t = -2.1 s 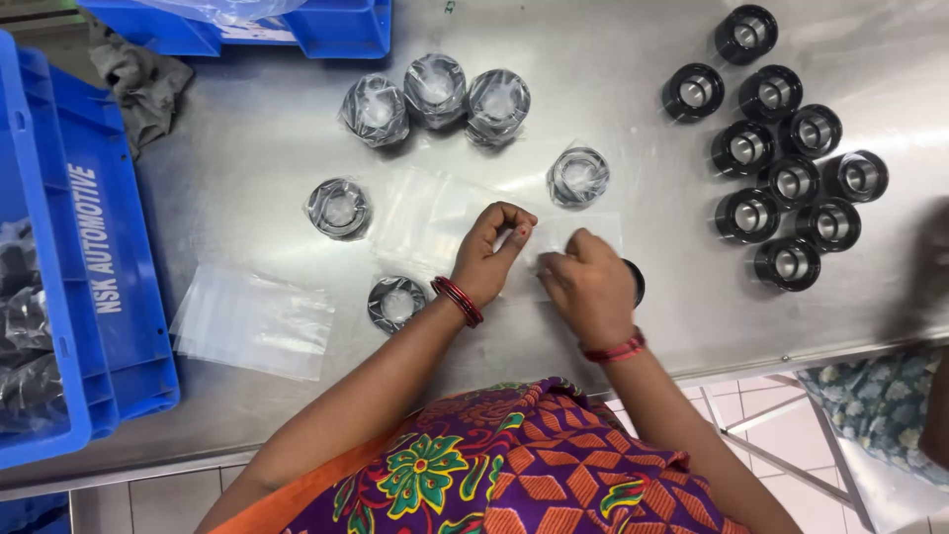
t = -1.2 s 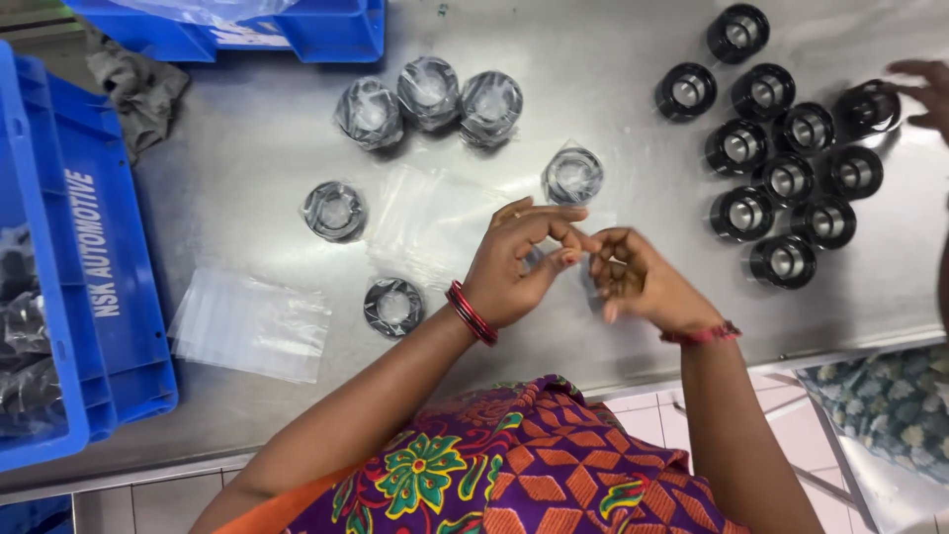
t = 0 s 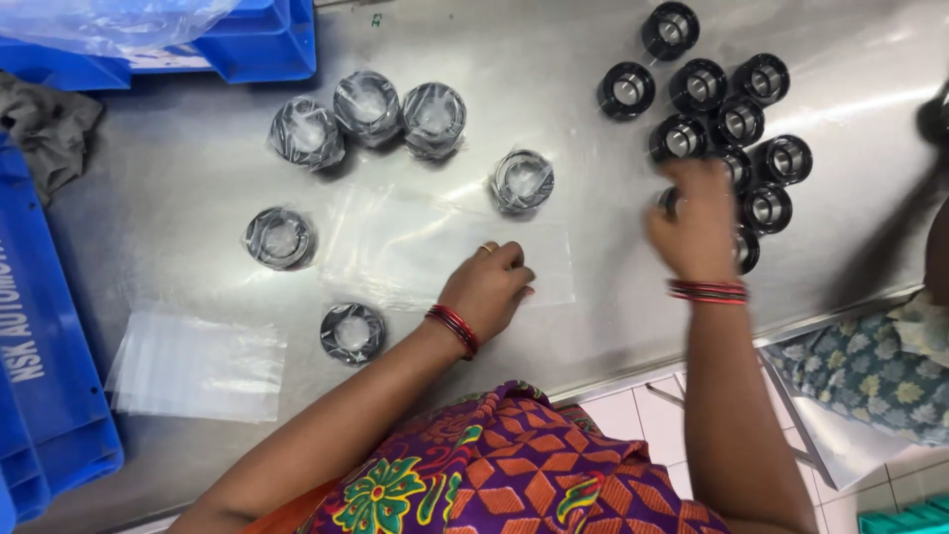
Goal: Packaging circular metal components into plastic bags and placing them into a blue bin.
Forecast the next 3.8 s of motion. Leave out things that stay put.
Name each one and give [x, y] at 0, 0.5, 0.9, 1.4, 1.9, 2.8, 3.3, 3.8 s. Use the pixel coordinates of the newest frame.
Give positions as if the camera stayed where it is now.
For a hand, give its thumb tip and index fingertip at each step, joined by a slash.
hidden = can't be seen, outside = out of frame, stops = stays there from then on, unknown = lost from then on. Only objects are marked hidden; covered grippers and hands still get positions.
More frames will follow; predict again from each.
black metal ring: [679, 205] [652, 262] [590, 287] [534, 265] [555, 209] [532, 183] stops
black metal ring: [626, 90] [626, 90] [626, 90] [626, 90] [626, 90] [576, 261] [509, 284] [478, 264]
left hand: [527, 291]/[525, 286] [568, 260]/[565, 262] [565, 273]/[563, 270] [562, 283]/[558, 277] [519, 265]/[518, 230] [508, 277]/[507, 271] [496, 262]/[498, 255] [471, 253]/[469, 247]
right hand: [652, 215]/[667, 171] [632, 294]/[654, 238] [600, 304]/[598, 263] [541, 277]/[551, 242] [546, 222]/[548, 205] [581, 289]/[570, 229] [542, 291]/[548, 258] [499, 268]/[510, 247]

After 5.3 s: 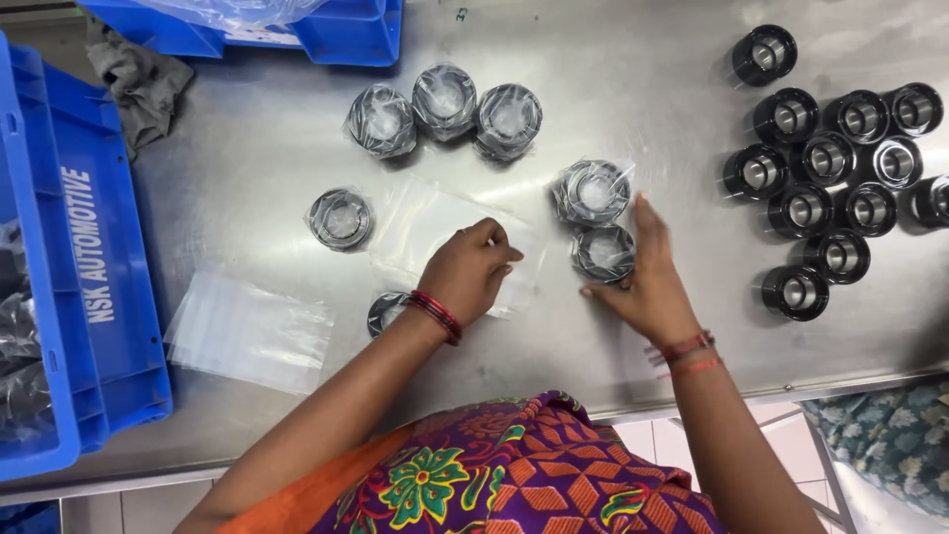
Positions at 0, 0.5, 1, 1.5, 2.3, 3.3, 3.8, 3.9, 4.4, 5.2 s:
black metal ring: [593, 191] [559, 112] [564, 126] stops
black metal ring: [603, 252] [546, 171] [545, 183] [545, 183] [545, 183] [545, 183] hidden hidden hidden hidden
black metal ring: [755, 172] [755, 172] [697, 199] [641, 250] [542, 262] [562, 198] [545, 189] stops
black metal ring: [823, 159] [823, 159] [823, 159] [823, 159] [823, 159] [823, 159] [685, 196] [672, 212] [590, 296] [540, 291]
left hand: [505, 269]/[517, 261] [523, 275]/[532, 270] [540, 270]/[539, 274] [546, 286]/[544, 289] [546, 260]/[544, 258] [520, 261]/[525, 244] [531, 297]/[529, 288] [524, 276]/[531, 284] [541, 296]/[543, 292] [539, 286]/[533, 283]
right hand: [581, 292]/[640, 195] [537, 217]/[592, 121] [660, 219]/[727, 179] [610, 266]/[654, 225] [557, 309]/[566, 248] [559, 214]/[571, 213] [656, 223]/[702, 174] [646, 238]/[682, 185] [596, 319]/[591, 266] [562, 301]/[565, 264]

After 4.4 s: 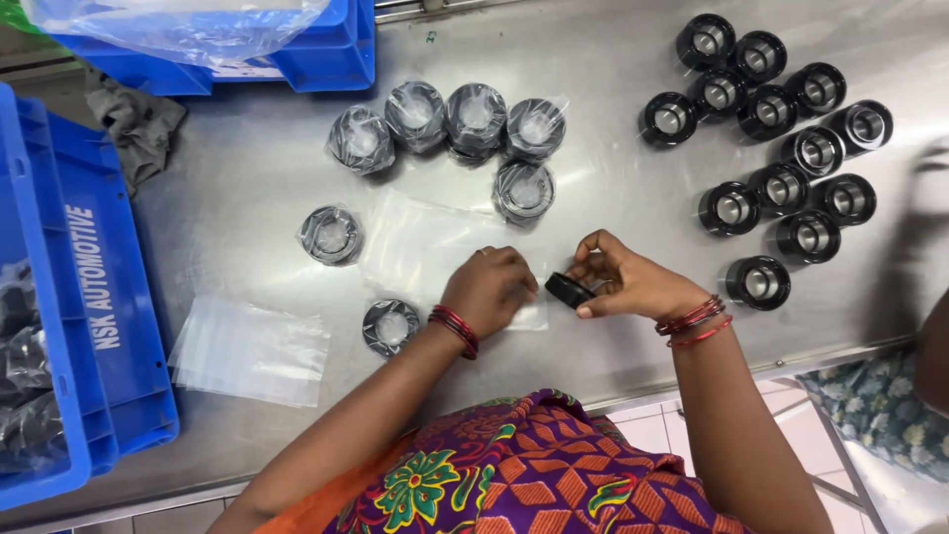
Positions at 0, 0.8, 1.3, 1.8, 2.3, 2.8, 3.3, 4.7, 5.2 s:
black metal ring: [569, 291] [514, 290] [505, 269] [472, 278] [492, 263] [593, 277] [613, 196] stops
black metal ring: [730, 209] [730, 209] [730, 209] [730, 209] [730, 209] [730, 209] [717, 213] [526, 295] [512, 277]
left hand: [527, 296]/[529, 291] [522, 286]/[517, 283] [475, 276]/[473, 270] [479, 276]/[477, 270] [528, 260]/[519, 263] [559, 310]/[556, 291] [538, 285]/[535, 283] [527, 290]/[526, 288] [511, 267]/[512, 258]
right hand: [583, 314]/[575, 262] [547, 299]/[550, 263] [545, 284]/[544, 266] [496, 291]/[501, 265] [509, 278]/[512, 233] [584, 289]/[590, 285] [701, 246]/[727, 186] [563, 298]/[562, 278] [519, 285]/[530, 268]

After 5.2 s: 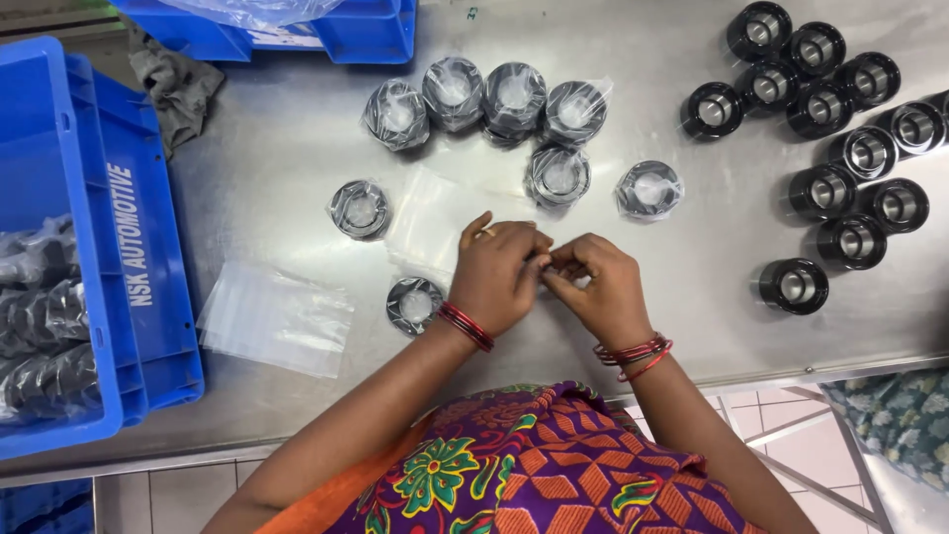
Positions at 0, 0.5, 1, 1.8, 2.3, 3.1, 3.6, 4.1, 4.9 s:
black metal ring: [543, 267] [560, 267] [609, 273] hidden hidden [642, 176] stops
black metal ring: [793, 285] [793, 285] [793, 285] [793, 285] [793, 285] [793, 285] [793, 285] [793, 285] [728, 264]
stack of clear plastic bags: [442, 223] [442, 223] [442, 223] [442, 223] [478, 241] [541, 274] [540, 294] [549, 296] [528, 289]
left hand: [542, 258]/[544, 248] [589, 260]/[586, 263] [574, 310]/[576, 288] [517, 225]/[535, 199] [554, 188]/[561, 154] [515, 214]/[511, 213] [541, 217]/[555, 218] [569, 207]/[562, 232] [596, 292]/[593, 286]
right hand: [545, 277]/[558, 261] [543, 272]/[554, 227] [597, 278]/[599, 278] unknown

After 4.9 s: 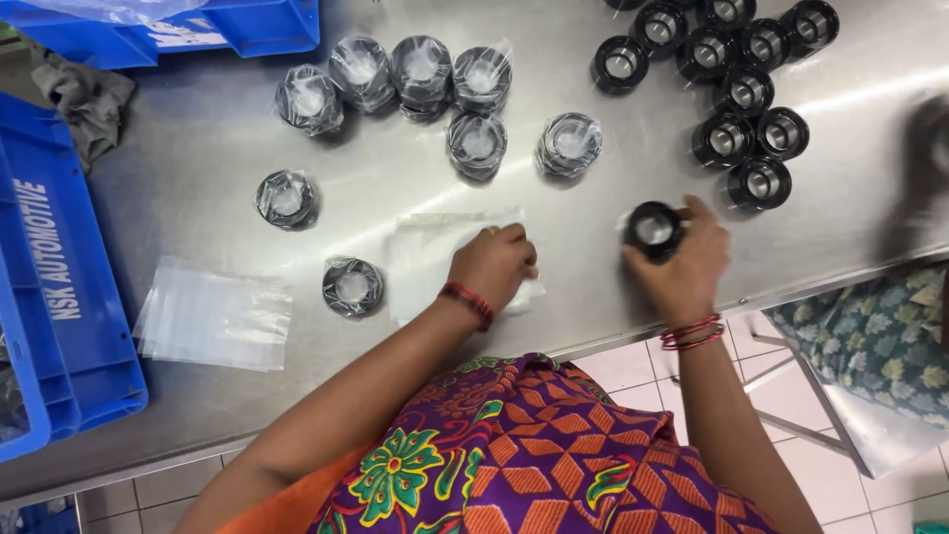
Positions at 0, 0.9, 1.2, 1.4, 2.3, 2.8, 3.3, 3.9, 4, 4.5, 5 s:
black metal ring: [654, 230] [530, 247] [538, 257] [572, 206] [535, 117] stops
black metal ring: [620, 64] [620, 64] [620, 64] [620, 64] [613, 87] [561, 271] [512, 260] [599, 204] [581, 183] stops
black metal ring: [759, 184] [759, 184] [759, 184] [759, 184] [759, 184] [759, 184] [759, 184] [759, 184] [759, 184] [572, 273] [508, 270]
left hand: [531, 272]/[528, 266] [548, 258]/[548, 253] [527, 275]/[524, 268] [536, 269]/[537, 244] [511, 289]/[512, 286] [510, 272]/[507, 268] [530, 283]/[527, 275] [519, 282]/[517, 271] [518, 277]/[514, 270] [525, 272]/[522, 266] [522, 296]/[520, 286]
right hand: [627, 254]/[689, 199] [531, 263]/[539, 224] [560, 262]/[542, 245] [562, 207]/[576, 203] [620, 133]/[603, 47] [574, 294]/[561, 238] [527, 264]/[523, 239] [600, 242]/[613, 194] [646, 215]/[706, 166] [578, 290]/[583, 227] [508, 291]/[509, 254]

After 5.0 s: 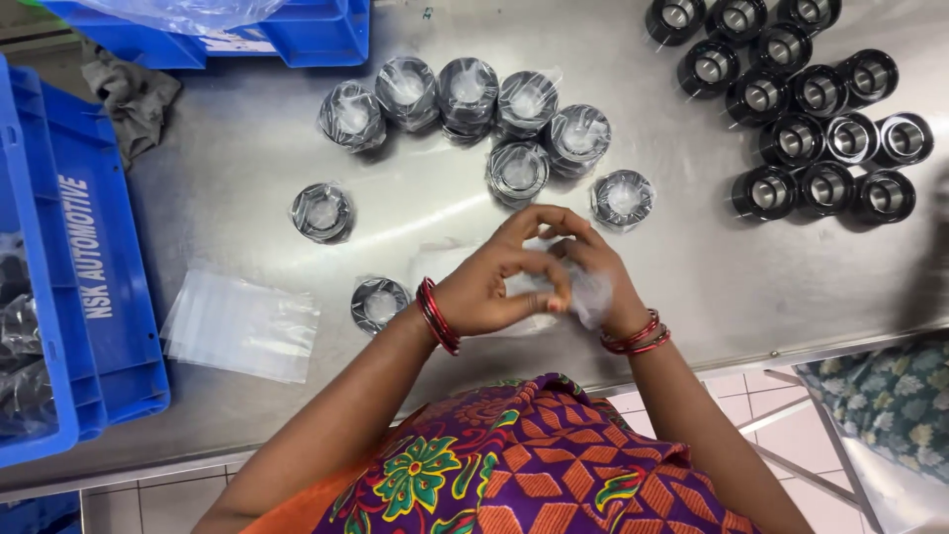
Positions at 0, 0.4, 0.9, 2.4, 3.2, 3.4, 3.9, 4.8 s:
black metal ring: [549, 279] [545, 270] [520, 162] stops
black metal ring: [764, 193] [764, 193] [764, 193] [573, 282] [632, 191] stops
black metal ring: [823, 188] [823, 188] [823, 188] [823, 188] [777, 211] [686, 268] [563, 274] [569, 262]
left hand: [562, 305]/[560, 295] [525, 296]/[525, 280] [540, 290]/[538, 285] [551, 309]/[555, 295] [559, 275]/[554, 276] [558, 280]/[555, 278] [544, 272]/[546, 268] [589, 266]/[586, 264]
right hand: [543, 301]/[546, 264] [544, 274]/[538, 270] [635, 190]/[641, 133] [595, 289]/[579, 276] [735, 224]/[792, 198] [660, 294]/[683, 242] [585, 287]/[589, 256] [550, 272]/[573, 230]

